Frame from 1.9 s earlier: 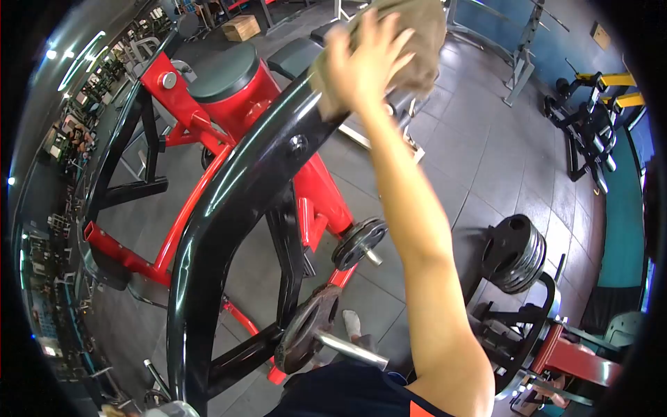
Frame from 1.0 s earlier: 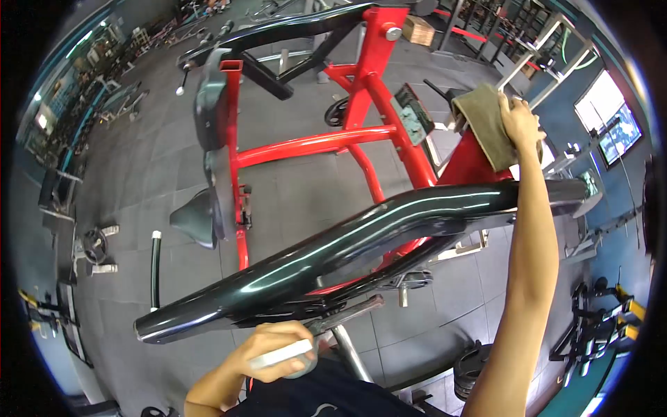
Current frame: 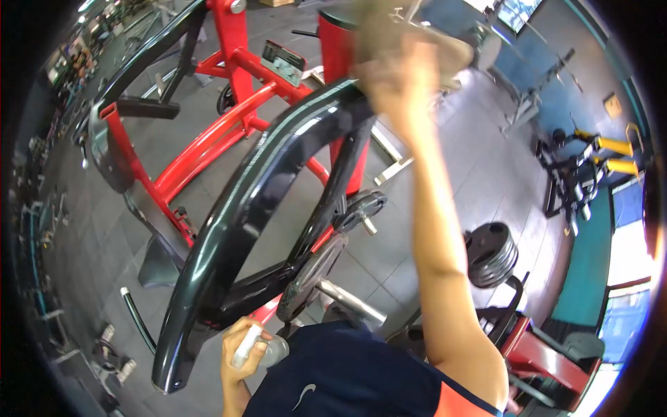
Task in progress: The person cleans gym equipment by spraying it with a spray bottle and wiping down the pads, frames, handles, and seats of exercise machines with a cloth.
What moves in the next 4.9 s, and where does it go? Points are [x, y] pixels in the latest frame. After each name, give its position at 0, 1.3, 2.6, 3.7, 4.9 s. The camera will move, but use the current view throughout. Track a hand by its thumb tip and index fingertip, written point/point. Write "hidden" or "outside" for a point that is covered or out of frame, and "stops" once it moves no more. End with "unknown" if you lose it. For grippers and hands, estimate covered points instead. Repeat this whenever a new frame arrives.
olive-brown cleaning cloth: [401, 44] [360, 156] [368, 176] [371, 160] [174, 264]
clear spray bottle with white trigger: [263, 349] [314, 282] [318, 266] [311, 300] outside
left hand: [268, 345]/[267, 337] [314, 265]/[307, 280] [319, 250]/[310, 264] [319, 289]/[307, 299] outside
right hand: [377, 85]/[377, 60] [349, 155]/[361, 157] [360, 158]/[355, 164] [358, 148]/[347, 159] [170, 279]/[173, 256]

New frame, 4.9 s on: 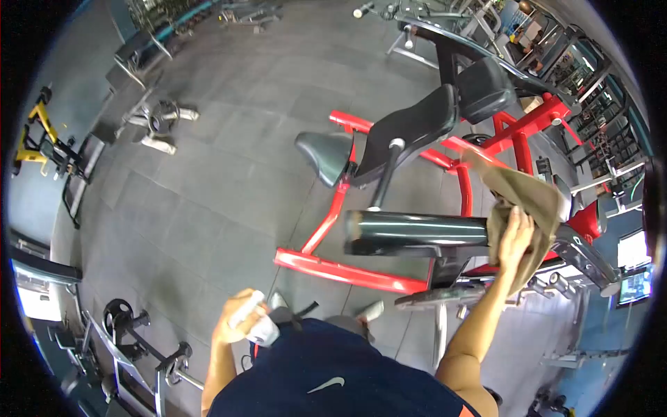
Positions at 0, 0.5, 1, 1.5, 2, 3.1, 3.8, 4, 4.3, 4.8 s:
olive-brown cleaning cloth: [523, 214] [486, 238] [473, 255] [276, 229] [334, 89] [507, 89] [539, 242] [549, 227] [493, 241] [527, 274]
clear spray bottle with white trigger: [257, 324] [183, 235] [268, 133] [331, 118] [292, 96] [376, 193] [424, 297] [425, 300] [429, 296] [424, 301]
left hand: [264, 313]/[264, 313] [188, 221]/[189, 226] [273, 138]/[282, 131] [320, 123]/[336, 121] [282, 92]/[294, 102] [522, 67]/[534, 71] [577, 232]/[578, 241] [577, 225]/[574, 243] [485, 242]/[487, 249] [516, 279]/[518, 282]
right hand: [510, 213]/[513, 207] [478, 229]/[501, 241] [486, 265]/[484, 266] [287, 243]/[302, 254] [301, 95]/[314, 101] [379, 167]/[389, 233] [432, 284]/[425, 324] [432, 284]/[425, 326] [438, 281]/[431, 324] [432, 286]/[421, 325]

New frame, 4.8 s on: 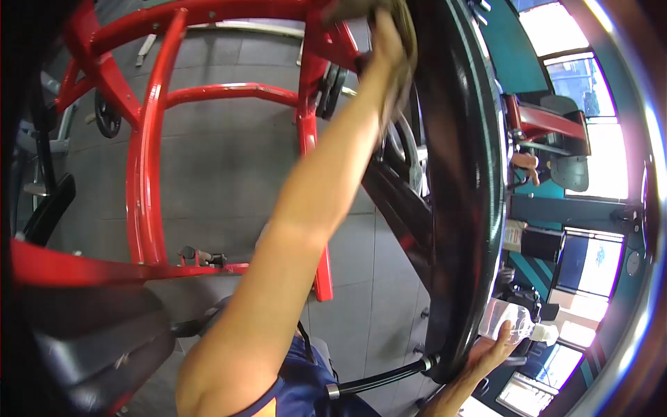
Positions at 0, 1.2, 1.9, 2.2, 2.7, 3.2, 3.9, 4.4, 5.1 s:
olive-brown cleaning cloth: [396, 47] [364, 130] [407, 165] [385, 151] [355, 197] [366, 211] [427, 365] outside outside
clear spray bottle with white trigger: [513, 323] [509, 328] [512, 324] [509, 324] [510, 325] [511, 323] [511, 318] [516, 398] outside
left hand: [408, 75]/[403, 66] [379, 124]/[380, 121] [410, 181]/[416, 177] [415, 163]/[412, 156] [375, 175]/[375, 176] [380, 193]/[384, 193] [423, 377]/[423, 371] outside outside
right hand: [507, 323]/[522, 315] [511, 330]/[517, 323] [502, 324]/[519, 317] [503, 323]/[520, 316] [505, 324]/[514, 315] [505, 321]/[521, 313] [514, 317]/[525, 307] [506, 408]/[534, 385] outside

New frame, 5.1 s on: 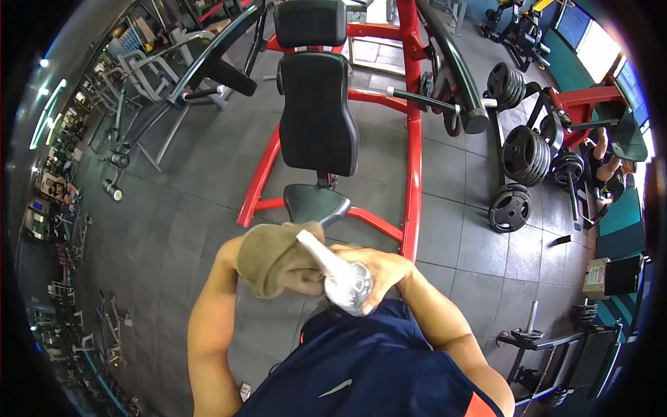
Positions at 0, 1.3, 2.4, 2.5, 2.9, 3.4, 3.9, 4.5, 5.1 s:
olive-brown cleaning cloth: [279, 259] [151, 345] [116, 156] [119, 140] [145, 95] [172, 52] [215, 27] [259, 22] [289, 35]
clear spray bottle with white trigger: [341, 278] [174, 358] [105, 161] [107, 146] [132, 100] [165, 59] [208, 28] [237, 11] [267, 2]
left hand: [291, 273]/[312, 249] [168, 349]/[169, 335] [107, 163]/[109, 159] [110, 147]/[112, 144] [132, 102]/[136, 99] [164, 60]/[168, 58] [205, 29]/[209, 27] [240, 11]/[243, 10] [269, 2]/[272, 1]
right hand: [364, 314]/[331, 274] [146, 335]/[144, 330] [122, 152]/[124, 148] [123, 139]/[126, 135] [146, 96]/[149, 93] [175, 49]/[175, 48] [218, 29]/[219, 30] [261, 21]/[262, 23] [294, 32]/[293, 35]

